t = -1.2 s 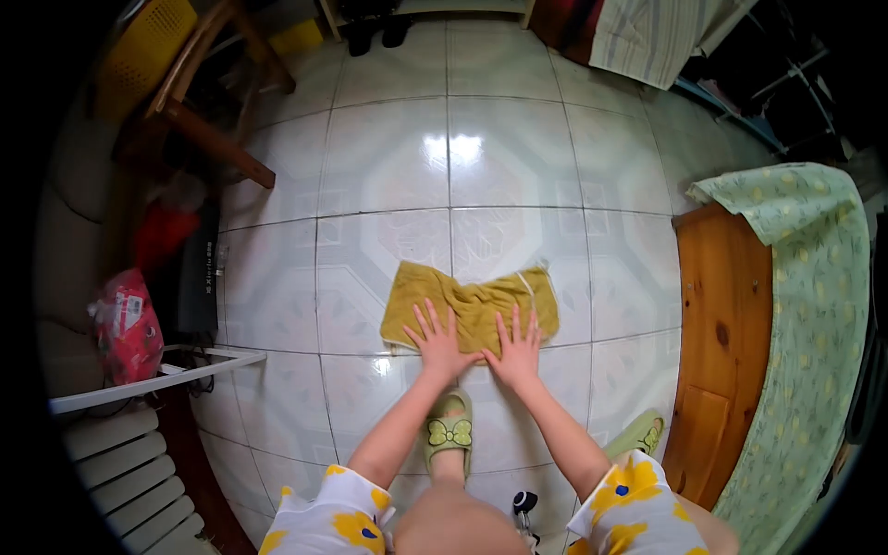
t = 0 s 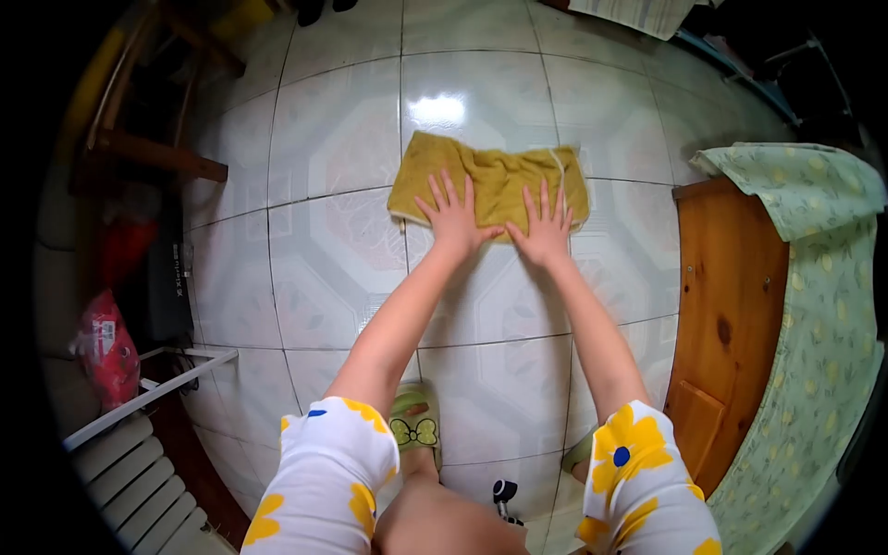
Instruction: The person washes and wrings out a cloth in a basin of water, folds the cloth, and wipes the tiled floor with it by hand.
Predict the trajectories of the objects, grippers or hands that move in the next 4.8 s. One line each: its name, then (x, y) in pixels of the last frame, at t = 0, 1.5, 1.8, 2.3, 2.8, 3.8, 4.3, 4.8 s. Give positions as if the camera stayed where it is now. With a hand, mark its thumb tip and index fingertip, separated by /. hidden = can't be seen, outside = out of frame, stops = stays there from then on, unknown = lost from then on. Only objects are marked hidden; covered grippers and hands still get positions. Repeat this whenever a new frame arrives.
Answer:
mustard yellow cloth: (490, 189) (607, 171) (613, 273) (611, 308) (643, 228) (599, 348) (598, 346) (623, 261)
right hand: (509, 225)/(526, 187) (611, 198)/(628, 170) (614, 306)/(636, 277) (607, 342)/(630, 312) (649, 259)/(665, 234) (597, 381)/(618, 356) (597, 379)/(615, 349) (629, 286)/(644, 254)

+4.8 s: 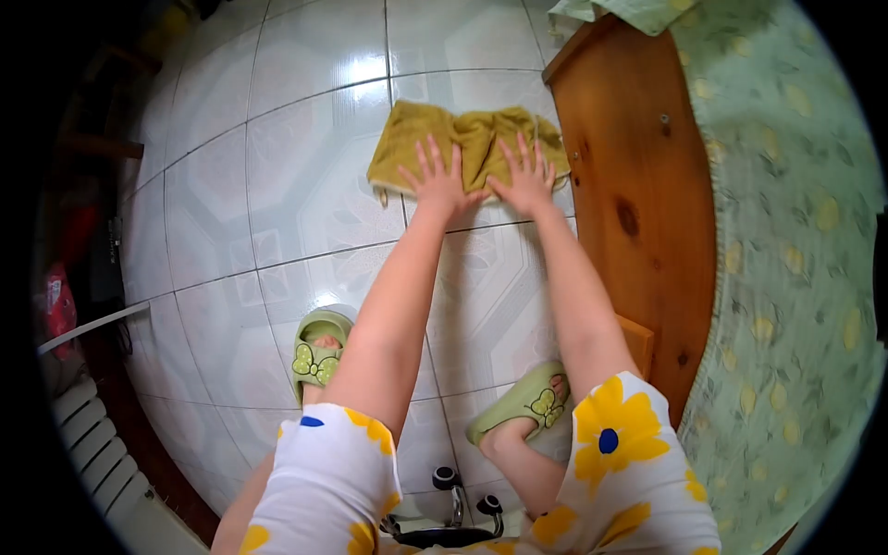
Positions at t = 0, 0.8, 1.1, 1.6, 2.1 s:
mustard yellow cloth: (469, 150) (443, 283) (443, 298) (447, 208) (448, 201)
left hand: (487, 193)/(454, 145) (443, 338)/(424, 291) (445, 349)/(424, 307) (459, 253)/(433, 205) unknown
right hand: (487, 181)/(501, 141) (454, 328)/(464, 288) (447, 345)/(463, 303) (457, 244)/(481, 206) (457, 240)/(484, 197)

